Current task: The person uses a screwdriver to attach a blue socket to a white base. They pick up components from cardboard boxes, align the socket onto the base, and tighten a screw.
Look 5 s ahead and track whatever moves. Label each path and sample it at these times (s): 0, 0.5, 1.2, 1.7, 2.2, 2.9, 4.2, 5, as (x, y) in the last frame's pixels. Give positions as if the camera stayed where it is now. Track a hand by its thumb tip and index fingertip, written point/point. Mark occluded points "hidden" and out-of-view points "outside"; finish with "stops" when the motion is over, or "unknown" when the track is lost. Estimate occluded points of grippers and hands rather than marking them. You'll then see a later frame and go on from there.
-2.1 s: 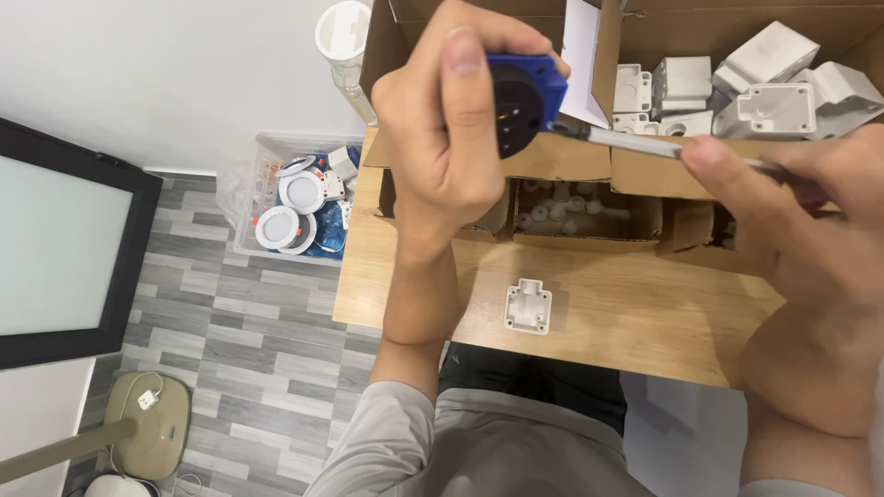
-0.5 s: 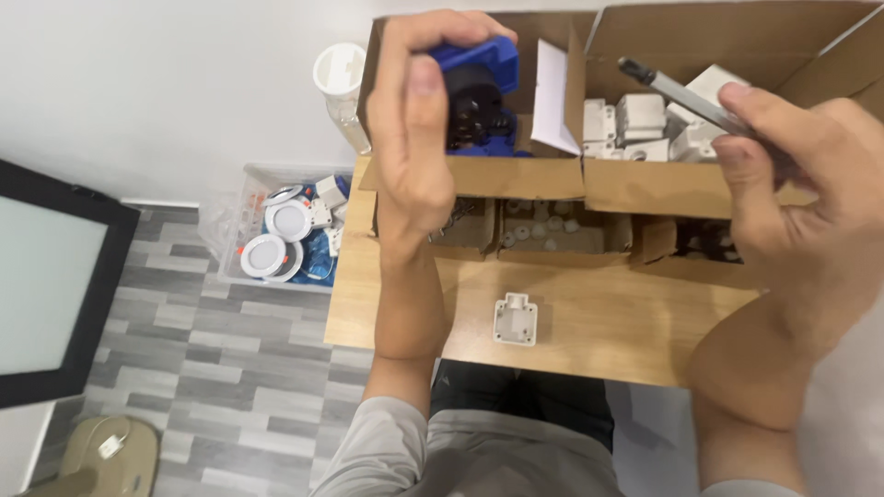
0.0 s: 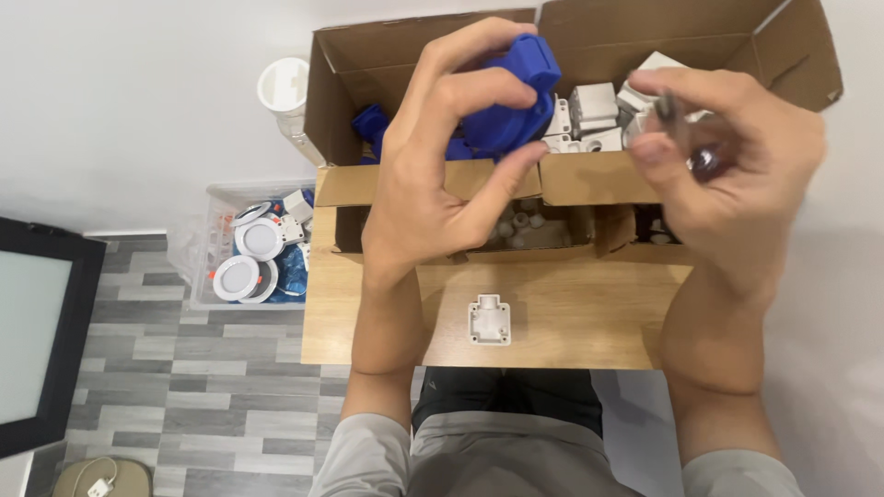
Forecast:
blue socket with hinged lid: (508, 104) (566, 105) (535, 131) (497, 146) (548, 145) (524, 160) (560, 135) (556, 126)
screwdriver with red-orange handle: (695, 142) (675, 119) (621, 121) (583, 146) (638, 121) (617, 150) (655, 158) (624, 211)
left hand: (541, 135)/(526, 92) (566, 125)/(602, 90) (566, 181)/(547, 85) (454, 72)/(478, 98) (575, 188)/(559, 100) (525, 201)/(538, 118) (569, 176)/(568, 88) (535, 159)/(555, 86)
right hand: (637, 125)/(646, 79) (616, 113)/(601, 57) (575, 139)/(546, 83) (543, 166)/(508, 123) (596, 144)/(560, 91) (567, 177)/(551, 125) (572, 171)/(588, 74) (551, 175)/(612, 97)

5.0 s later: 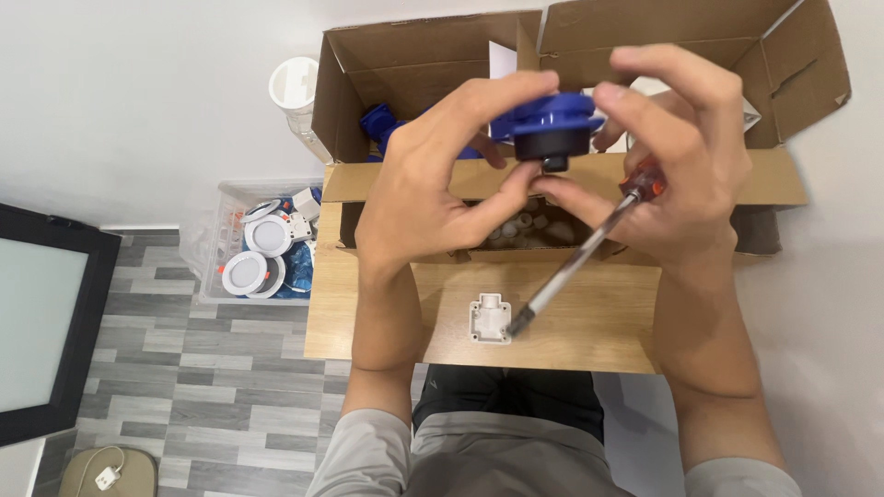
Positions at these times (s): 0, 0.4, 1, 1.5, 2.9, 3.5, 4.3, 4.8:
blue socket with hinged lid: (550, 127) (549, 135) (520, 123) (522, 135) (385, 115) (425, 113) (426, 134) (426, 134)
screwdriver with red-orange handle: (617, 211) (608, 207) (619, 215) (627, 210) (493, 327) (485, 328) (560, 280) (623, 274)
white plastic socket base: (490, 319) (490, 319) (490, 319) (490, 319) hidden hidden (521, 249) (563, 193)
left hand: (530, 158)/(548, 87) (515, 144)/(552, 109) (515, 145)/(528, 64) (530, 156)/(548, 88) (420, 82)/(409, 56) (441, 138)/(434, 74) (507, 130)/(488, 94) (555, 188)/(596, 120)
right hand: (546, 176)/(605, 99) (547, 172)/(578, 99) (556, 177)/(591, 106) (568, 135)/(576, 134) (499, 346)/(494, 323) (513, 326)/(474, 307) (551, 287)/(514, 241) (565, 226)/(621, 160)

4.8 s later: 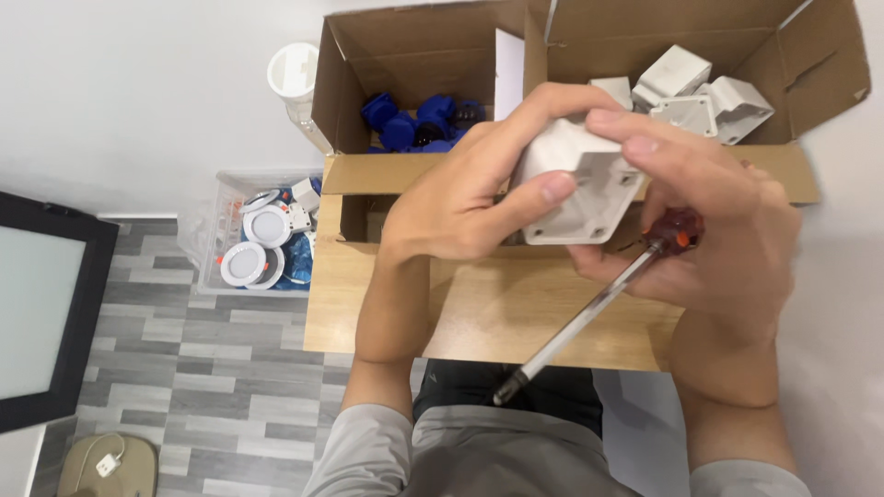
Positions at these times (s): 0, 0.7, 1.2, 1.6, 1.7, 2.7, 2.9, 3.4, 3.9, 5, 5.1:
screwdriver with red-orange handle: (633, 269) (638, 271) (633, 273) (632, 271) (633, 269) (680, 257) (674, 257) (667, 250) (665, 250) (680, 244) (684, 244)
white plastic socket base: (580, 184) (576, 197) (574, 197) (580, 192) (582, 191) (606, 168) (605, 177) (587, 162) (582, 162) (538, 143) (528, 133)
left hand: (567, 179)/(611, 107) (515, 188)/(601, 100) (515, 191)/(601, 99) (523, 195)/(599, 92) (530, 197)/(593, 90) (586, 182)/(568, 101) (582, 174)/(577, 112) (592, 187)/(554, 118) (594, 185)/(551, 121) (536, 171)/(499, 37) (508, 139)/(491, 45)
right hand: (573, 219)/(635, 150) (569, 228)/(633, 164) (569, 238)/(618, 176) (570, 227)/(617, 176) (570, 228)/(619, 173) (610, 198)/(657, 166) (608, 204)/(659, 163) (606, 199)/(658, 157) (604, 198)/(658, 155) (613, 191)/(691, 139) (617, 187)/(701, 133)

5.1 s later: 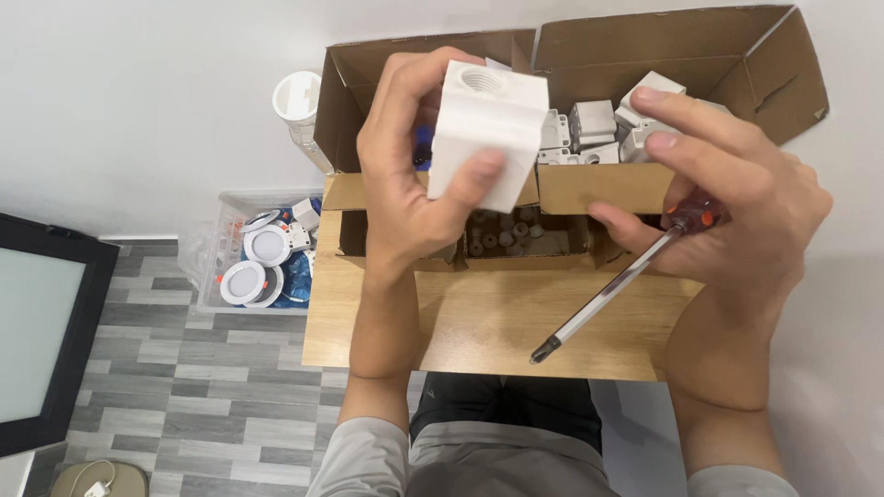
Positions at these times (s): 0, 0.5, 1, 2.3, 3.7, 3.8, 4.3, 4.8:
screwdriver with red-orange handle: (658, 247) (818, 162) (807, 173) (751, 187) (742, 198) (739, 198) (718, 190) (708, 163)
white plastic socket base: (488, 135) (492, 133) (540, 112) (531, 135) (537, 142) (545, 139) (572, 130) (612, 118)
left hand: (490, 152)/(475, 71) (526, 166)/(488, 44) (560, 166)/(491, 104) (560, 170)/(540, 90) (551, 182)/(539, 96) (556, 182)/(536, 103) (567, 177)/(563, 79) (575, 144)/(587, 81)
right hand: (595, 197)/(666, 147) (777, 104)/(783, 47) (749, 129)/(731, 74) (684, 140)/(687, 90) (668, 158)/(675, 92) (669, 160)/(675, 91) (655, 170)/(651, 83) (640, 136)/(660, 66)

